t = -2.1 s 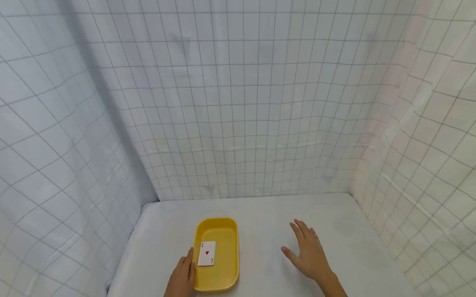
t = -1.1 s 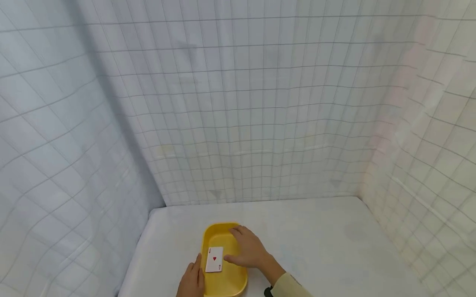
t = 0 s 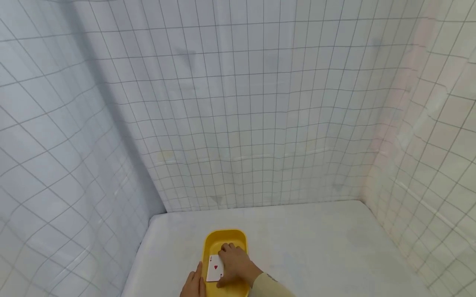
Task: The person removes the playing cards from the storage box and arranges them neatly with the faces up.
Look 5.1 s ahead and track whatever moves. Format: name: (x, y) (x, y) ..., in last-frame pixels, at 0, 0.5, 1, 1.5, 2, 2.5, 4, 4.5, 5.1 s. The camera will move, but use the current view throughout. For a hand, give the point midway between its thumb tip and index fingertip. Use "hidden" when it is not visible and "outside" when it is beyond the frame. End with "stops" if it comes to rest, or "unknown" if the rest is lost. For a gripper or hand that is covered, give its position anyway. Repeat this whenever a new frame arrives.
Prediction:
ace of hearts card: (216, 267) (215, 264) (242, 244) (268, 252) (267, 258) stops
right hand: (209, 269) (209, 264) (236, 244) (262, 253) (261, 259) (261, 258) (223, 235) (210, 255) (212, 267)

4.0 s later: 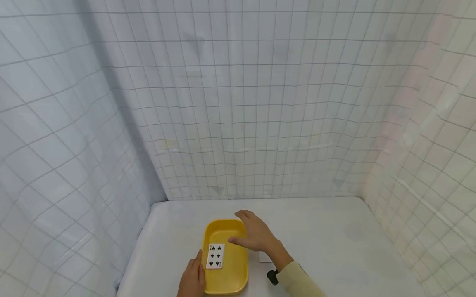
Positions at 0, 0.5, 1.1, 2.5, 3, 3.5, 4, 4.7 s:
six of clubs card: (216, 256) (216, 256) (215, 255) (272, 237) (284, 247) stops
right hand: (224, 225) (210, 245) (212, 256) (268, 238) (280, 248) (281, 248) (280, 244) (245, 216)

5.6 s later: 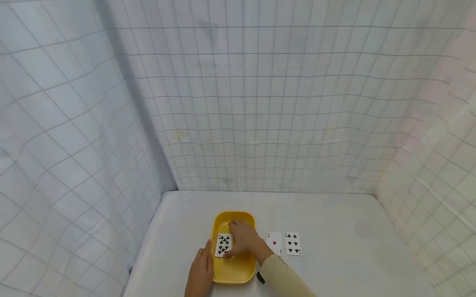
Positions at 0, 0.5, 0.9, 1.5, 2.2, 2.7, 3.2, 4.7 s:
ten of clubs card: (223, 245) (223, 245) (223, 247) (225, 243) (251, 228) (286, 223) (312, 240) (313, 244)
right hand: (218, 239) (218, 247) (218, 248) (221, 243) (247, 227) (280, 223) (305, 241) (296, 221)

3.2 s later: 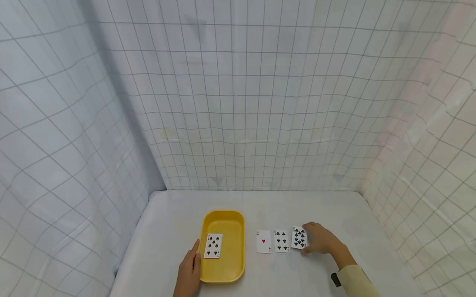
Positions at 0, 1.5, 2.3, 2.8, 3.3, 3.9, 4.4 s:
seven of spades card: (213, 246) (213, 246) (213, 246) (213, 246) (213, 246) (214, 244) (239, 228)
right hand: (294, 238) (285, 219) (221, 223) (206, 240) (206, 248) (206, 244) (232, 228)

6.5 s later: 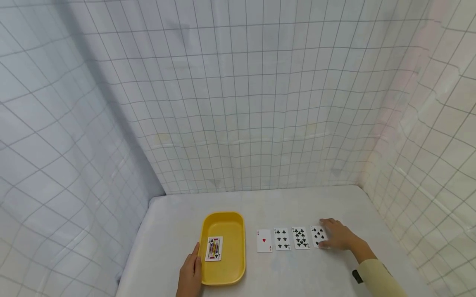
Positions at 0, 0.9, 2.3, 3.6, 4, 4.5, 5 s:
king of spades card: (214, 248) (214, 248) (212, 249) (239, 228) (264, 247) (263, 268) (262, 273)
right hand: (311, 232) (253, 205) (205, 249) (235, 228) (259, 245) (259, 266) (257, 271)

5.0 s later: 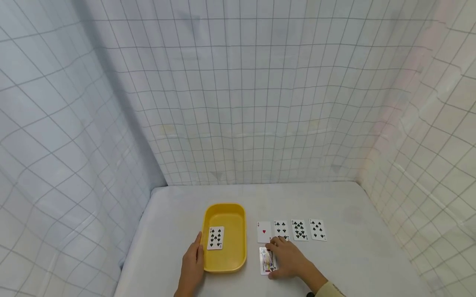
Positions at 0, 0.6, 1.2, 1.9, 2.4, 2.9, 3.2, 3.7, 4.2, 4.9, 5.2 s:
nine of spades card: (216, 238) (216, 238) (216, 238) (216, 238) (214, 240) (215, 240) (218, 234) (253, 226) (284, 242) (287, 256) (286, 256)
right hand: (258, 261) (257, 255) (235, 222) (207, 234) (206, 241) (206, 240) (210, 233) (244, 226) (276, 241) (279, 255) (278, 255)

